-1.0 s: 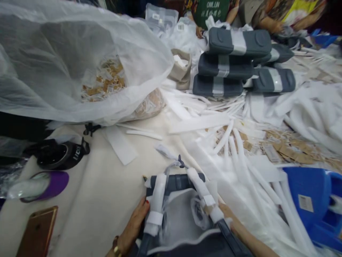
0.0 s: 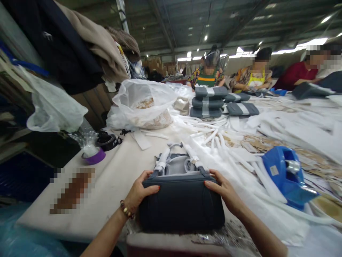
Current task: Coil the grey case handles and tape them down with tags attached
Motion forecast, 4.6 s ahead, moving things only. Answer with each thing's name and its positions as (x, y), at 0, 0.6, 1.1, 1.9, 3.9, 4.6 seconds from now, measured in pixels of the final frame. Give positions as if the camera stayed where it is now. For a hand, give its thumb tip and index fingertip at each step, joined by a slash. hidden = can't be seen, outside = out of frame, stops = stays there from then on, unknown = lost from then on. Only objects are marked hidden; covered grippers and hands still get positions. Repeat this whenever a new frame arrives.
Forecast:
grey case with wrapped handles: (182, 196) (180, 198) (181, 196) (180, 197) (185, 179) (184, 175)
left hand: (159, 187)/(155, 176) (162, 184)/(159, 182) (167, 161)/(163, 165) (168, 158)/(164, 163) (183, 153)/(183, 157) (181, 148)/(182, 154)
right hand: (206, 181)/(205, 173) (196, 177)/(201, 178) (196, 177)/(200, 179) (195, 176)/(201, 178) (341, 204)/(337, 202) (206, 160)/(205, 162)

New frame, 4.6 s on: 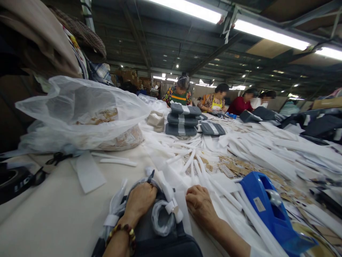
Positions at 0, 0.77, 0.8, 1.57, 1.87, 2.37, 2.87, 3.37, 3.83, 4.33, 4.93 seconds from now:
grey case with wrapped handles: (155, 241) (146, 236) (147, 237) (156, 235) (157, 231) (157, 239) (157, 242) (154, 243) (156, 242) (157, 242) (156, 247)
translucent white wrapping strip: (183, 211) hidden hidden hidden hidden (155, 178) (153, 183) (145, 190) (147, 191) (149, 191) (146, 192)
left hand: (152, 186)/(154, 194) (147, 187)/(151, 190) (149, 187)/(152, 190) (152, 187)/(154, 192) (149, 186)/(153, 189) (147, 188)/(153, 189) (151, 190)/(149, 183) (135, 182)/(137, 177) (140, 179)/(141, 179) (143, 190)/(143, 183) (145, 183)/(142, 177)

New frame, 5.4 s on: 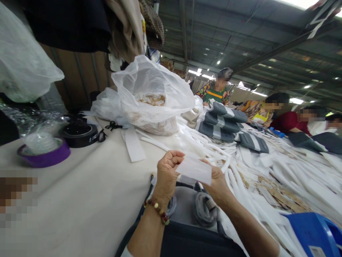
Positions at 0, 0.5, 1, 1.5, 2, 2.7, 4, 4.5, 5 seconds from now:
translucent white wrapping strip: (194, 170) (182, 219) outside outside outside outside outside outside outside
left hand: (188, 161)/(182, 156) (172, 153)/(173, 155) (188, 174)/(187, 172) outside outside outside outside outside outside
right hand: (188, 173)/(189, 173) outside outside outside outside unknown

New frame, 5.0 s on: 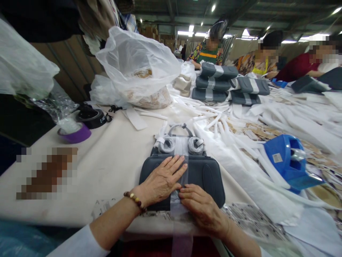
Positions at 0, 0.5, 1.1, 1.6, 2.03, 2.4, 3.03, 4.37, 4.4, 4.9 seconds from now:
translucent white wrapping strip: (181, 182) (179, 187) (179, 208) (181, 197) (181, 174) (181, 171) (182, 166) hidden hidden hidden
left hand: (180, 184)/(187, 166) (182, 202)/(186, 167) (181, 203)/(187, 167) (181, 199)/(186, 167) (176, 192)/(184, 165) (167, 184)/(179, 163) (173, 193)/(185, 183) unknown
right hand: (189, 204)/(180, 206) (198, 247)/(184, 238) outside (192, 215)/(183, 218) (180, 172)/(184, 180) (180, 173)/(184, 180) (185, 169)/(186, 176) (336, 184)/(326, 188) (337, 190)/(326, 192) (334, 207)/(336, 218)

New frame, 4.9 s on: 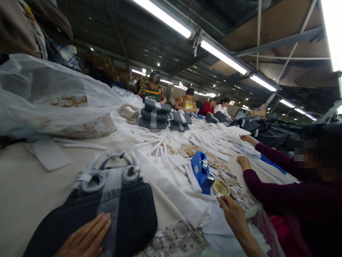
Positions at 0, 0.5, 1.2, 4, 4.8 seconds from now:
translucent white wrapping strip: hidden (103, 211) (105, 217) (101, 214) (106, 217)
piece of clear tape: (215, 195) (132, 252) (105, 209) hidden hidden
piece of clear tape: hidden hidden hidden (134, 253) (102, 210)
right hand: (215, 195)/(217, 203) (131, 251)/outside (109, 197)/(114, 195) (137, 253)/outside (104, 195)/(112, 183)

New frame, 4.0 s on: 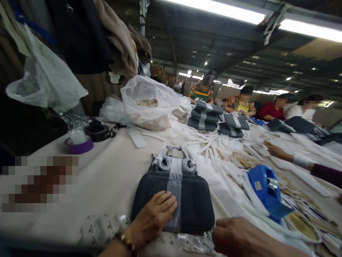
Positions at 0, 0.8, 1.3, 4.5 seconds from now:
translucent white wrapping strip: (174, 189) (175, 194) (174, 187) (182, 200)
piece of clear tape: (209, 234) (172, 187) (170, 203) (182, 207)
left hand: (173, 213)/(179, 205) (174, 215)/(178, 205) (170, 217)/(168, 221) (152, 198)/(159, 185)
right hand: (213, 236)/(219, 253) (174, 176)/(178, 169) (181, 221)/(168, 214) (205, 200)/(206, 198)

